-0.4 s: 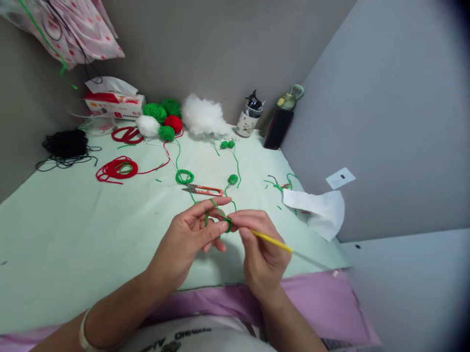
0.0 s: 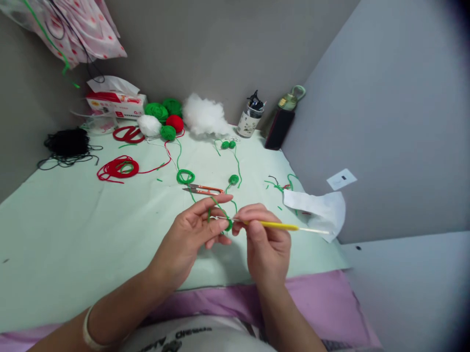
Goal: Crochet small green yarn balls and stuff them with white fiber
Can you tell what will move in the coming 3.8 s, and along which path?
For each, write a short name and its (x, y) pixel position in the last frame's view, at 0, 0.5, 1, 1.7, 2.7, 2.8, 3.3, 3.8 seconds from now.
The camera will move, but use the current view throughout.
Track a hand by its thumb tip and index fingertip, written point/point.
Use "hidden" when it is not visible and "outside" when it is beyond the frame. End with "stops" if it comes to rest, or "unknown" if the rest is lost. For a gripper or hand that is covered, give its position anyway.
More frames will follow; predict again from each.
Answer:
yellow-handled crochet hook: (275, 225) (275, 213) (242, 271) (268, 255) (274, 216) (280, 223) (280, 249) (282, 230)
left hand: (231, 216)/(232, 197) (232, 224)/(234, 204) (232, 223)/(231, 199) (234, 222)/(232, 200) (229, 224)/(232, 208) (228, 224)/(232, 206) (230, 217)/(233, 200) (225, 218)/(225, 199)
right hand: (253, 218)/(243, 219) (265, 213)/(251, 220) (234, 240)/(223, 230) (237, 232)/(228, 225) (263, 215)/(249, 219) (261, 221)/(248, 222) (247, 230)/(237, 225) (262, 221)/(249, 222)

